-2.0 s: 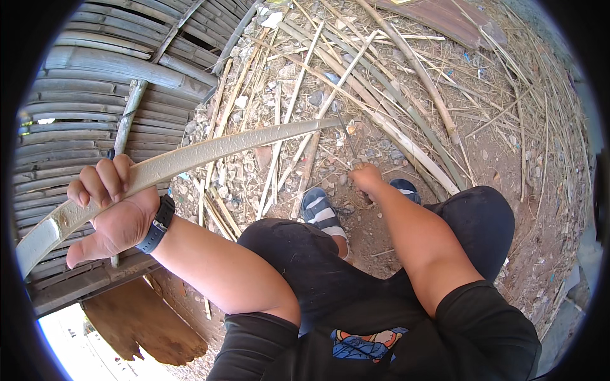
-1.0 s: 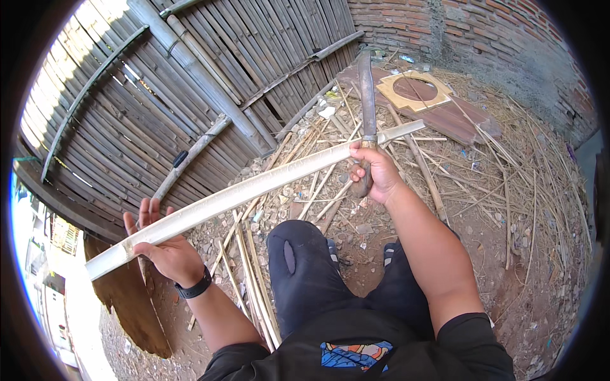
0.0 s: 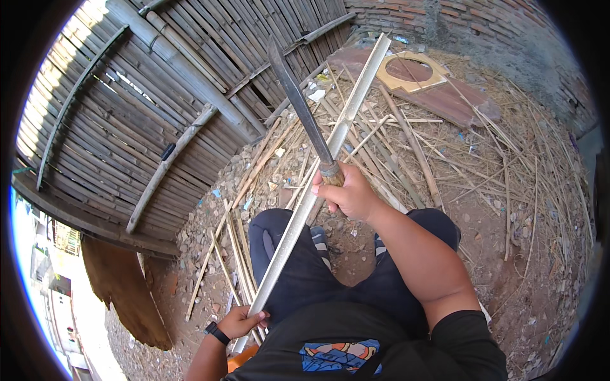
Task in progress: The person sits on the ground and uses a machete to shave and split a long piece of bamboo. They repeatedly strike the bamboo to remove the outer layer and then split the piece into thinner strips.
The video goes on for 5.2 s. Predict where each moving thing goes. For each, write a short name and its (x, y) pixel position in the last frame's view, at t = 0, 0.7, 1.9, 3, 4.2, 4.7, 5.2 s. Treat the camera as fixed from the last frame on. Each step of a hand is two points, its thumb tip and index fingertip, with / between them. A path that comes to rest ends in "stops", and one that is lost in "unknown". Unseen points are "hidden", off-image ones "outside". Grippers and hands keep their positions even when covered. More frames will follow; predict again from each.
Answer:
long flat bamboo slat: (315, 186) (301, 197) (314, 185) (318, 179) (314, 182) (295, 175) (306, 164)
machete with wooden handle: (310, 124) (293, 210) (303, 204) (356, 107) (318, 146) (314, 144) (323, 123)
left hand: (262, 315)/(266, 316) (258, 317)/(268, 324) (255, 314)/(265, 325) (250, 310)/(261, 325) (252, 312)/(260, 325) (241, 304)/(254, 319) (271, 295)/(260, 301)
right hand: (315, 188)/(317, 183) (349, 209)/(346, 199) (361, 185)/(358, 174) (388, 145)/(390, 133) (366, 172)/(364, 162) (365, 166)/(366, 158) (369, 157)/(370, 149)

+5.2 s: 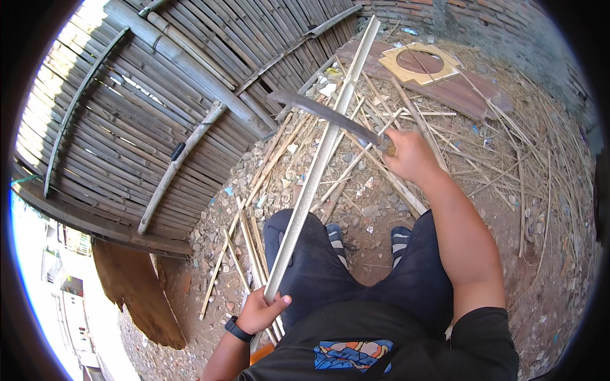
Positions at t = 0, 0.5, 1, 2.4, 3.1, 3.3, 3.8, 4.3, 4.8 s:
long flat bamboo slat: (321, 162) (315, 148) (320, 160) (325, 162) (307, 148) (320, 149) (317, 152) (309, 152) (312, 168)
machete with wooden handle: (338, 119) (356, 95) (347, 109) (316, 196) (336, 131) (300, 219) (311, 190) (311, 177) (324, 148)
left hand: (288, 297)/(277, 303) (283, 294)/(272, 299) (279, 308)/(273, 311) (253, 288)/(265, 308) (247, 282)/(251, 294) (250, 281)/(250, 291) (247, 285)/(249, 295) (234, 285)/(235, 294) (221, 295)/(223, 305)
right hand: (387, 154)/(387, 145) (394, 144)/(395, 134) (390, 149)/(393, 140) (375, 184)/(370, 175) (384, 162)/(382, 153) (364, 195)/(358, 188) (372, 184)/(370, 174) (373, 178)/(371, 162) (384, 154)/(383, 146)

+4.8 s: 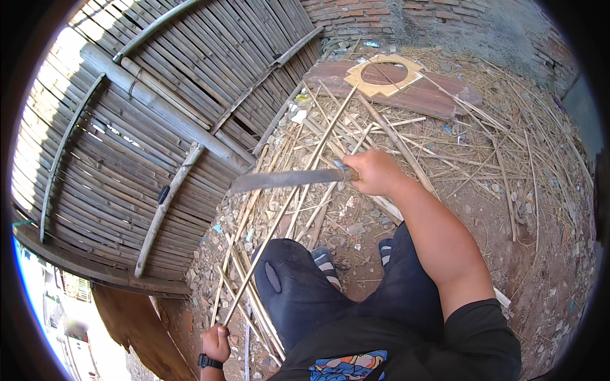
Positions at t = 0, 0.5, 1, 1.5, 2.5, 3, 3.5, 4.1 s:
long flat bamboo slat: (291, 197) (294, 190) (297, 180) (304, 185) (301, 193) (308, 179) (308, 167) (312, 170)
machete with wooden handle: (297, 177) (373, 91) (322, 138) (345, 110) (373, 107) (317, 137) (333, 120) (348, 106)
left hand: (220, 327)/(225, 337) (225, 330)/(238, 344) (223, 324)/(233, 337) (229, 322)/(239, 338) (238, 315)/(252, 338) (238, 310)/(248, 328) (242, 299)/(249, 312) (239, 298)/(246, 315)
right hand: (355, 174)/(354, 166) (375, 142)/(383, 137) (366, 160)/(367, 149) (374, 154)/(374, 146) (382, 146)/(385, 139) (363, 165)/(362, 154) (370, 163)/(366, 153) (379, 156)/(375, 145)

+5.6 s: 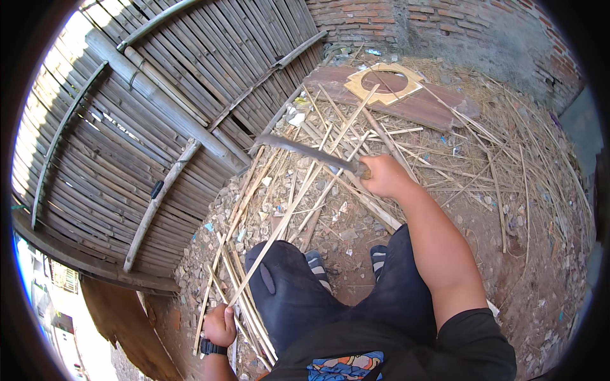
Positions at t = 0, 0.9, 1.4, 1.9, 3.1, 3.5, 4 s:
long flat bamboo slat: (300, 193) (290, 165) (297, 186) (303, 189) (301, 167) (308, 170) (297, 182)
machete with wooden handle: (317, 154) (339, 120) (309, 148) (302, 169) (280, 230) (302, 172) (326, 136)
left hand: (228, 307)/(228, 316) (232, 291)/(247, 310) (245, 296)/(260, 324) (247, 304)/(261, 331) (282, 284)/(275, 297) (281, 291)/(268, 298) (272, 312)/(262, 317)
right hand: (364, 180)/(362, 171) (366, 165)/(367, 154) (357, 180)/(352, 170) (353, 189)/(352, 181) (338, 209)/(334, 205) (348, 192)/(346, 187) (360, 176)/(359, 171)

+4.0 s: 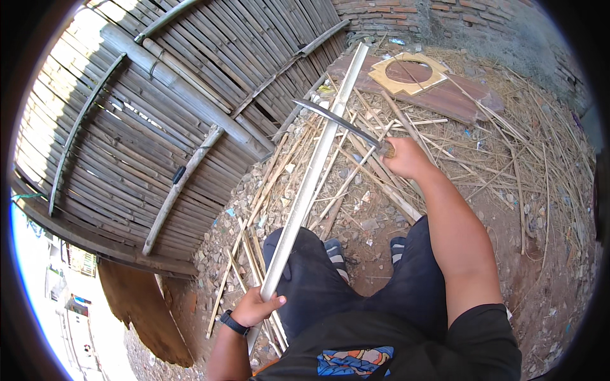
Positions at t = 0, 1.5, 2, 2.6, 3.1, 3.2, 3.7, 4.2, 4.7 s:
long flat bamboo slat: (315, 170) (367, 140) (382, 154) (351, 144) (317, 157) (286, 169) (259, 175) (285, 169) (284, 162)
machete with wooden handle: (345, 124) (398, 96) (416, 97) (431, 95) (406, 111) (381, 114) (338, 150) (288, 176) (340, 181)
left hand: (285, 299)/(275, 304) (303, 168)/(326, 212) (298, 145)/(311, 166) (221, 218)/(227, 188) (153, 234)/(163, 174) (121, 246)/(128, 187) (80, 180)/(94, 150) (122, 156)/(144, 132) (128, 142)/(149, 122)
right hand: (379, 165)/(378, 160) (388, 144)/(389, 144) (401, 136)/(402, 137) (405, 127)/(406, 126) (380, 138)/(381, 137) (363, 145)/(363, 144) (329, 186)/(340, 192) (310, 221)/(317, 206) (327, 217)/(330, 211)

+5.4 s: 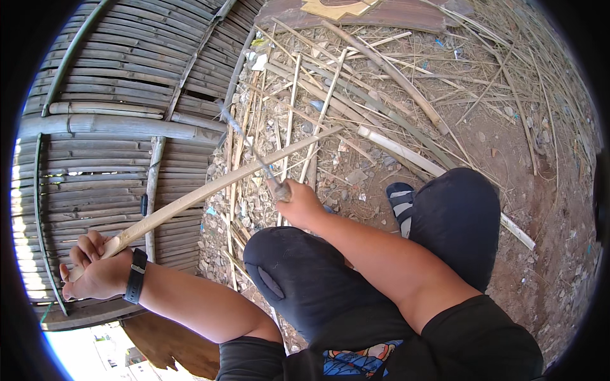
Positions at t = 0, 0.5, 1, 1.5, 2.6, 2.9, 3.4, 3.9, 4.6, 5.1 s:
long flat bamboo slat: (224, 181) (226, 184) (226, 185) (225, 186) (227, 187) (229, 190) (227, 197) (231, 190) (219, 196) (210, 201)
machete with wooden handle: (257, 155) (240, 164) (271, 155) (312, 168) (291, 147) (285, 166) (256, 176) (247, 186) (323, 153) (300, 156)
left hand: (63, 290)/(62, 259) (73, 296)/(72, 263) (76, 292)/(74, 261) (76, 298)/(73, 263) (78, 306)/(74, 277) (79, 311)/(74, 278) (86, 315)/(79, 284) (85, 317)/(76, 285) unknown
right hand: (281, 202)/(284, 193) (278, 207)/(278, 195) (294, 199)/(296, 190) (307, 194)/(309, 186) (301, 197)/(303, 191) (302, 202)/(304, 197) (295, 201)/(297, 192) (291, 202)/(292, 191) (329, 192)/(336, 185) (312, 196)/(319, 188)

